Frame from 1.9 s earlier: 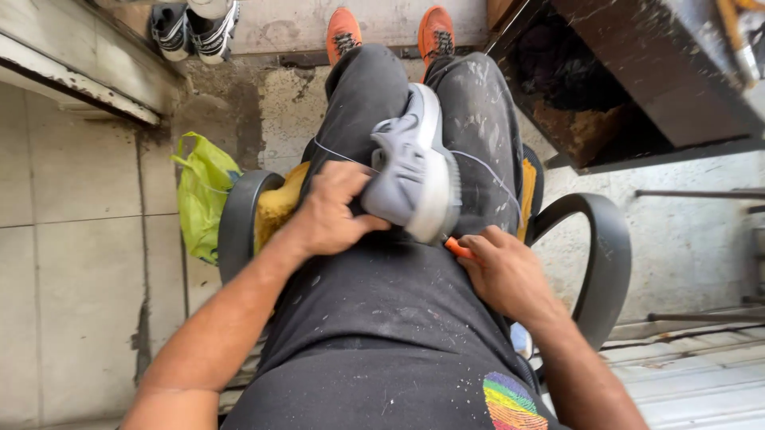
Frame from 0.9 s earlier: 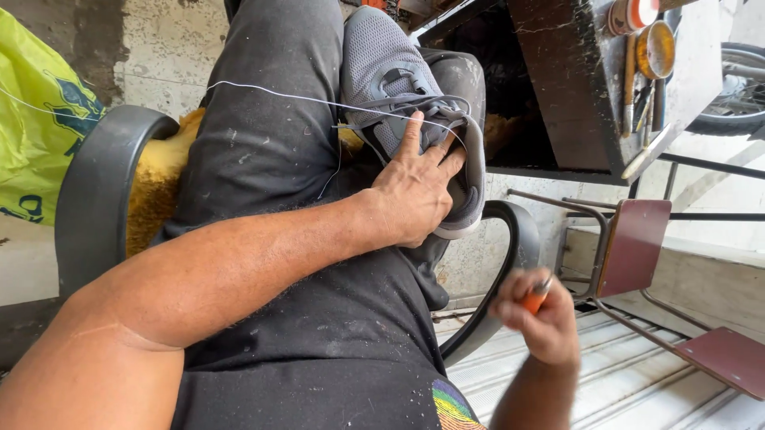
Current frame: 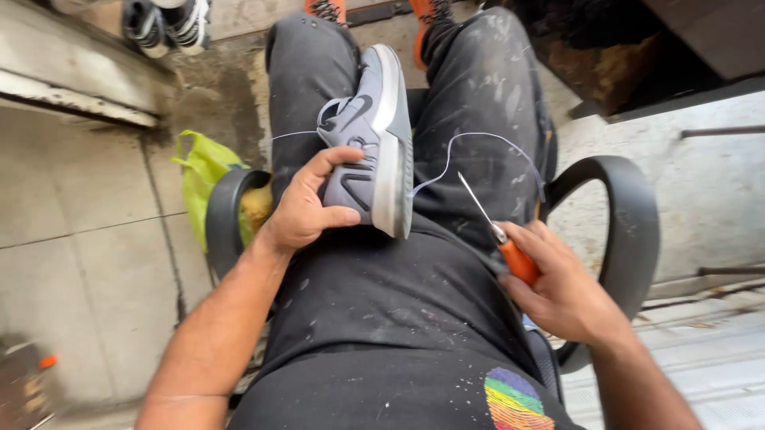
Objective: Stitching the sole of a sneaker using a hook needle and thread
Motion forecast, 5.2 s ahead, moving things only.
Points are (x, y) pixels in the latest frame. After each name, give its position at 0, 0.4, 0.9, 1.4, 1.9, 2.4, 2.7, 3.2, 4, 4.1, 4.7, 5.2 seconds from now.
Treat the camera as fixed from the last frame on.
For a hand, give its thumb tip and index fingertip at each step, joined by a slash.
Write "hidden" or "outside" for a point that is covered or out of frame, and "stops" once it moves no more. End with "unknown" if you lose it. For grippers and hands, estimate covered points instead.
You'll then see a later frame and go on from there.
gray sneaker with white sole: (373, 143) (365, 140) (361, 150) (360, 149) (378, 155) (372, 162) (368, 161) (366, 160) (374, 139) stops
orange-handled hook needle: (507, 246) (495, 261) (439, 255) (440, 257) (477, 282) (482, 271) (473, 264) (447, 260) (470, 235) (459, 232) (442, 233) (432, 221)
left hand: (359, 218)/(361, 156) (321, 184)/(317, 140) (316, 203)/(305, 132) (321, 204)/(306, 130) (372, 239)/(357, 144) (373, 237)/(364, 144) (369, 236)/(362, 145) (366, 233)/(360, 143) (391, 206)/(365, 101) (393, 211)/(372, 116) (384, 201)/(367, 124) (382, 195)/(366, 119)
right hand: (499, 281)/(494, 229) (500, 295)/(497, 255) (449, 277)/(442, 247) (451, 282)/(440, 248) (495, 311)/(469, 275) (497, 286)/(480, 264) (484, 279)/(469, 256) (449, 272)/(438, 248) (476, 257)/(458, 230) (470, 255)/(449, 233) (445, 245)/(434, 222) (436, 237)/(429, 214)

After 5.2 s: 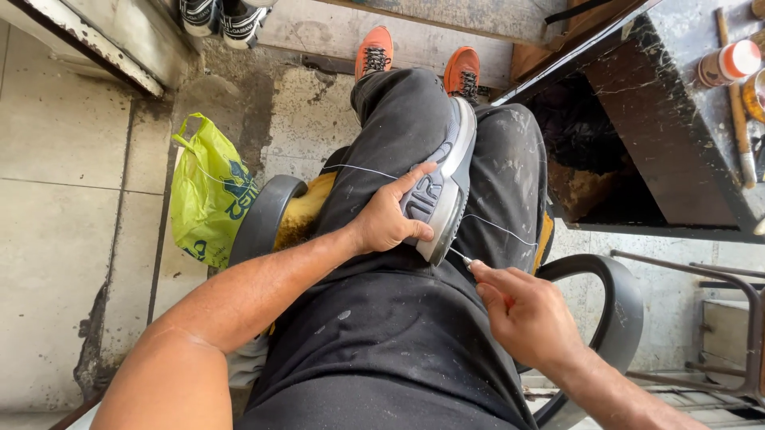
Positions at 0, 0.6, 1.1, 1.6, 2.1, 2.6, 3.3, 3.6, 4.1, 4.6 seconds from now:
gray sneaker with white sole: (442, 182) (443, 181) (442, 179) (443, 181) (464, 176) (516, 159) (525, 165) (525, 165) (537, 166) (516, 164)
orange-handled hook needle: (478, 271) (485, 274) (479, 268) (470, 264) (479, 247) (572, 196) (581, 197) (581, 195) (577, 203) (572, 203)
white stitching thread: (498, 227) (498, 227) (498, 227) (498, 227) (498, 227) (498, 227) (460, 125) (535, 117) (401, 147) (364, 156)
left hand: (432, 236)/(435, 165) (432, 233)/(435, 163) (430, 231)/(435, 164) (433, 228)/(436, 157) (465, 224)/(453, 138) (552, 188)/(521, 132) (412, 103)/(418, 101) (497, 70)/(513, 81) (580, 162)/(538, 184) (532, 131)/(484, 145)
right hand: (482, 286)/(474, 264) (479, 281)/(472, 259) (473, 277)/(467, 256) (463, 269)/(460, 245) (482, 246)/(489, 250) (573, 189)/(566, 193) (579, 195)/(568, 192) (581, 192)/(570, 203) (577, 205)/(564, 204) (573, 203)/(562, 196)

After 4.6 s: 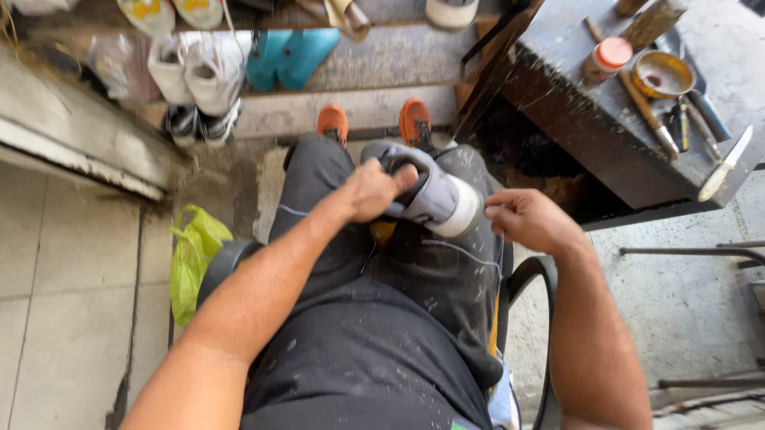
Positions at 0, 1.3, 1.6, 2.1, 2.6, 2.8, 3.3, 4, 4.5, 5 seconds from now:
gray sneaker with white sole: (426, 189) (410, 187) (410, 187) (410, 187) (410, 187) (410, 187) (414, 187) (407, 178) (408, 175) (414, 178)
orange-handled hook needle: (489, 211) (502, 218) (504, 220) (496, 220) (492, 213) (484, 213) (483, 210) (476, 195) (467, 188) (478, 196)
white stitching thread: (294, 211) (356, 193) (312, 190) (359, 187) (344, 175) (366, 192) (308, 198) (316, 198) (325, 203) (317, 200)
left hand: (420, 159)/(401, 179) (330, 162)/(326, 153) (381, 164)/(381, 162) (343, 156)/(339, 136) (278, 155)/(283, 160) (304, 158)/(322, 162) (424, 198)/(437, 204) (427, 215)/(419, 196) (421, 207)/(400, 181) (429, 211)/(410, 181)
right hand: (489, 211)/(480, 208) (494, 212)/(489, 216) (493, 217)/(487, 211) (490, 214)/(485, 219) (487, 217)/(480, 218) (481, 215)/(473, 214) (483, 212)/(473, 208) (474, 189)/(472, 189) (451, 200)/(461, 192) (453, 203)/(480, 192)

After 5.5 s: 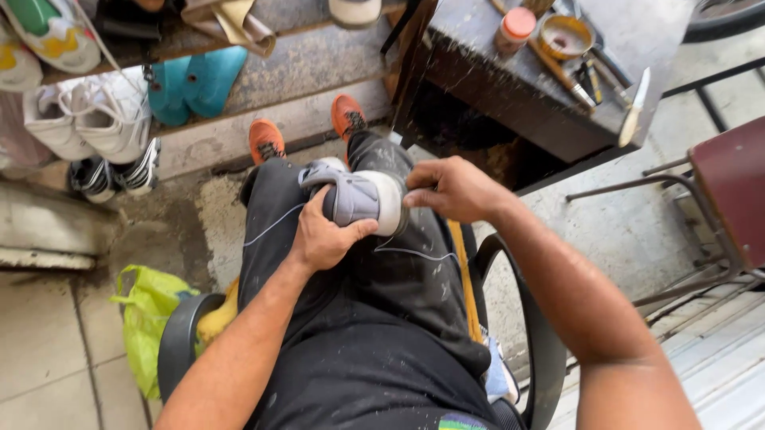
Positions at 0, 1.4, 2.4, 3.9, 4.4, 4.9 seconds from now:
gray sneaker with white sole: (354, 196) (343, 186) (323, 197) (322, 238) stops
orange-handled hook needle: (412, 191) (403, 320) stops
white stitching thread: (412, 252) (413, 197) (383, 202) (418, 280) (434, 267) (403, 234)
left hand: (374, 223)/(344, 195) (395, 231)/(370, 170) (367, 223)/(347, 191) outside outside (297, 269)/(254, 208)
right hand: (399, 204)/(408, 190) (467, 192)/(478, 181) (400, 268)/(402, 195) (534, 310)/(524, 331) (542, 266)/(533, 287) (417, 334)/(419, 311)

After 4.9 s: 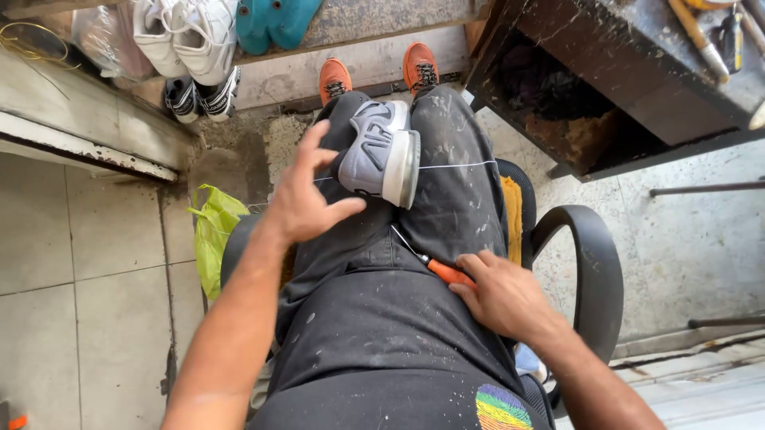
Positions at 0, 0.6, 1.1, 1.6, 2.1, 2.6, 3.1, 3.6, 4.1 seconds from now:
gray sneaker with white sole: (381, 153) (377, 142) (380, 143) (377, 146) (375, 147) (373, 167) (353, 179) (345, 181) (348, 183)
orange-handled hook needle: (440, 269) (457, 263) (443, 234) (439, 233) (445, 229) (478, 261) (467, 265) (449, 256) (427, 246)
left hand: (349, 199)/(316, 131) (351, 183)/(346, 119) (332, 189)/(335, 124) (332, 191)/(336, 126) (336, 193)/(339, 128) (382, 235)/(380, 166) (384, 233)/(381, 168) (382, 227)/(376, 166) (381, 221)/(375, 164)
right hand: (455, 285)/(462, 264) (472, 282)/(456, 255) (450, 251)/(443, 225) (445, 247)/(439, 223) (455, 239)/(443, 220) (490, 268)/(473, 249) (477, 274)/(463, 255) (454, 266)/(442, 247) (432, 250)/(420, 237)

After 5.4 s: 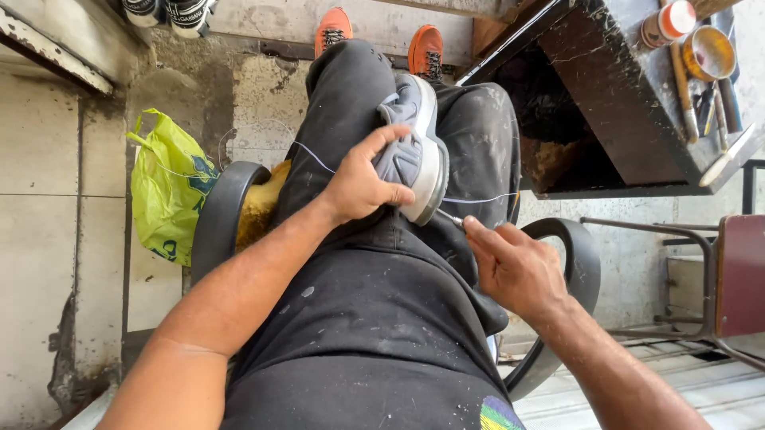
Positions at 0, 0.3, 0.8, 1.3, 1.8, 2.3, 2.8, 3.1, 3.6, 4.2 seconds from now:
gray sneaker with white sole: (414, 148) (413, 140) (416, 134) (414, 131) (415, 134) (440, 117) (479, 119) (481, 120) (477, 119) (463, 115)
orange-handled hook needle: (464, 225) (456, 212) (452, 203) (450, 198) (452, 201) (535, 158) (541, 140) (540, 138) (546, 141) (546, 147)
white stitching thread: (480, 201) (480, 201) (480, 201) (480, 201) (480, 201) (480, 201) (480, 201) (473, 178) (460, 139) (445, 93)
left hand: (415, 198)/(409, 131) (415, 180)/(409, 116) (415, 175)/(414, 114) (411, 173)/(416, 111) (412, 170)/(418, 109) (455, 149)/(445, 75) (507, 135)/(497, 73) (500, 128)/(497, 71) (492, 111)/(495, 73) (434, 93)/(436, 67)
right hand: (475, 240)/(462, 224) (466, 224)/(454, 210) (456, 216)/(450, 202) (451, 209)/(445, 195) (446, 203)/(442, 191) (495, 152)/(496, 153) (541, 139)/(530, 138) (532, 139)/(522, 135) (544, 142)/(529, 145) (541, 152)/(527, 151)

